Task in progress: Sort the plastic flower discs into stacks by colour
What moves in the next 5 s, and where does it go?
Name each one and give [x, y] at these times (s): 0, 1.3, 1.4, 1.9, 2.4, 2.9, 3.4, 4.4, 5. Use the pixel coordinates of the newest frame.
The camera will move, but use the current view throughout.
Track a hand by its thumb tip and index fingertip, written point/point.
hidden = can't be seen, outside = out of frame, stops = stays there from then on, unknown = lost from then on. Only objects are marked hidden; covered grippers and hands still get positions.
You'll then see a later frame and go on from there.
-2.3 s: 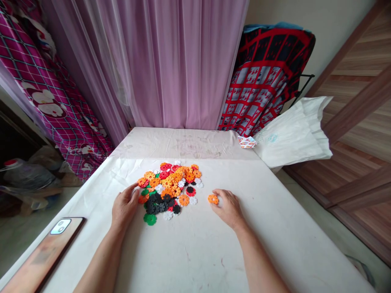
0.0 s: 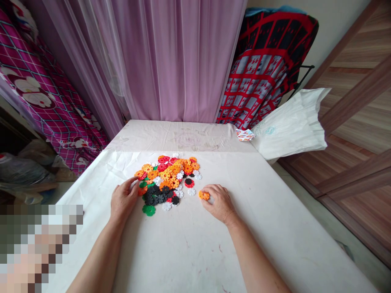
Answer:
light orange flower disc: hidden [198, 169] [205, 179] [204, 194] [204, 195] [203, 195] [204, 195] [205, 193] [212, 183]
right hand: [205, 199]/[201, 195] [198, 173]/[199, 168] [202, 183]/[201, 177] [203, 197]/[200, 191] [204, 198]/[199, 192] [204, 194]/[201, 187] [204, 198]/[199, 191] [205, 196]/[200, 191] [201, 189]/[197, 187]

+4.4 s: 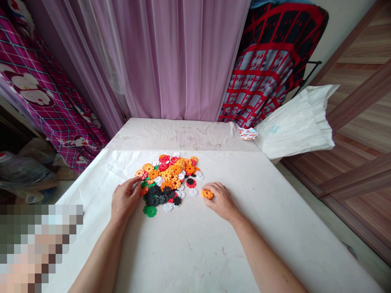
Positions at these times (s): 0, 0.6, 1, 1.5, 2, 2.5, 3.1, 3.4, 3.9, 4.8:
light orange flower disc: [207, 194] [214, 184] stops
white flower disc: [193, 192] [193, 192] [197, 196] [203, 198] [203, 198] hidden hidden hidden hidden hidden
white flower disc: hidden hidden hidden [202, 176] [201, 176] [202, 197] [202, 197] [202, 198] [202, 198] hidden
white flower disc: hidden hidden hidden hidden hidden [200, 177] [200, 177] [200, 177] [202, 176] [203, 198]
right hand: [207, 196]/[202, 191] [203, 190]/[199, 187] [199, 196]/[197, 195] [202, 178]/[202, 175] [201, 178]/[199, 175] [204, 199]/[201, 196] [203, 199]/[201, 197] [206, 192]/[203, 191] [203, 179]/[202, 176] [204, 199]/[202, 196]

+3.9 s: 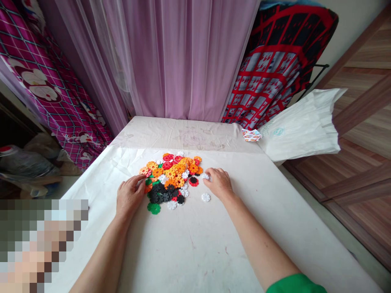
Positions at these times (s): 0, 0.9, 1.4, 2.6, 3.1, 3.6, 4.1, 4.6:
white flower disc: [205, 176] [206, 198] [206, 197] hidden [206, 197] stops
black flower disc: [181, 199] [181, 199] [181, 199] [203, 186] [212, 167] [211, 169] [211, 169] hidden
black flower disc: [194, 180] [194, 180] [194, 180] [194, 180] [194, 180] [194, 179] [214, 167] [212, 168]
right hand: [207, 178]/[206, 175] [208, 199]/[205, 195] [207, 199]/[205, 195] [203, 188]/[201, 185] [212, 168]/[210, 169] [193, 182]/[192, 181] [215, 169]/[213, 166] [212, 170]/[209, 168]

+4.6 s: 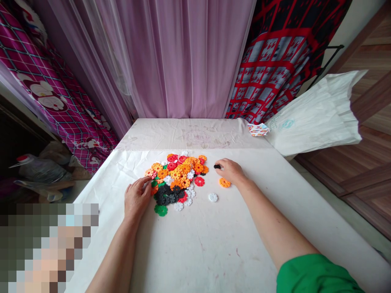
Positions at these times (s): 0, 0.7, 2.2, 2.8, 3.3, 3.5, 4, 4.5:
light orange flower disc: [225, 182] [225, 182] [225, 182] [224, 182] [216, 175] stops
red flower disc: [199, 181] [199, 181] [231, 171] hidden hidden hidden [236, 180] [232, 182]
right hand: [218, 168]/[215, 166] [206, 178]/[205, 177] [229, 174]/[230, 170] [228, 185]/[221, 177] [217, 179]/[212, 173] [218, 178]/[213, 172] [241, 185]/[237, 178] [233, 184]/[230, 179]

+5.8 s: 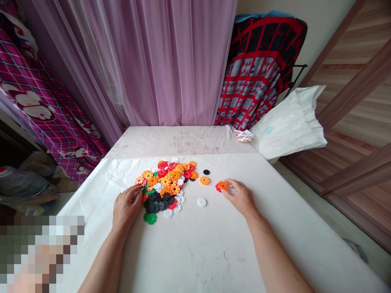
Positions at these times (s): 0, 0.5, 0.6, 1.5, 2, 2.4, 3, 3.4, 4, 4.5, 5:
dark orange flower disc: [194, 175] [194, 175] [194, 175] [195, 173] [227, 179] [221, 186] stops
left hand: [140, 191]/[144, 188] [140, 191]/[144, 188] [140, 191]/[144, 188] [140, 192]/[144, 188] [140, 191]/[144, 188] [140, 191]/[144, 188] [151, 193]/[146, 182] [168, 192]/[159, 178] [144, 199]/[146, 192] [149, 203]/[152, 194] [150, 203]/[154, 193]
right hand: [226, 189]/[224, 183] [223, 190]/[221, 183] [222, 190]/[220, 183] [193, 177]/[193, 173] [226, 183]/[224, 178] [223, 189]/[219, 185] [221, 187]/[219, 182] [221, 186]/[219, 184] [225, 185]/[221, 183] [173, 187]/[179, 182] [175, 193]/[176, 186]

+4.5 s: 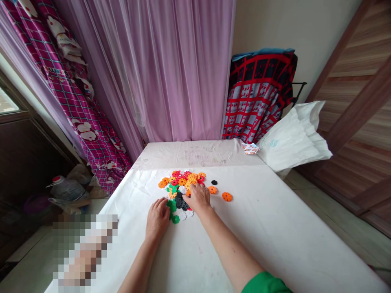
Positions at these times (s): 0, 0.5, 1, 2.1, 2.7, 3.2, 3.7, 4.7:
dark orange flower disc: hidden [186, 196] [220, 190] [224, 207] [226, 207] [226, 206] [227, 208] [226, 195]
right hand: [185, 195]/[190, 190] [187, 199]/[187, 194] [218, 193]/[218, 183] [227, 211]/[221, 205] [229, 210]/[228, 196] [228, 210]/[229, 197] [229, 212]/[231, 196] [226, 199]/[225, 186]

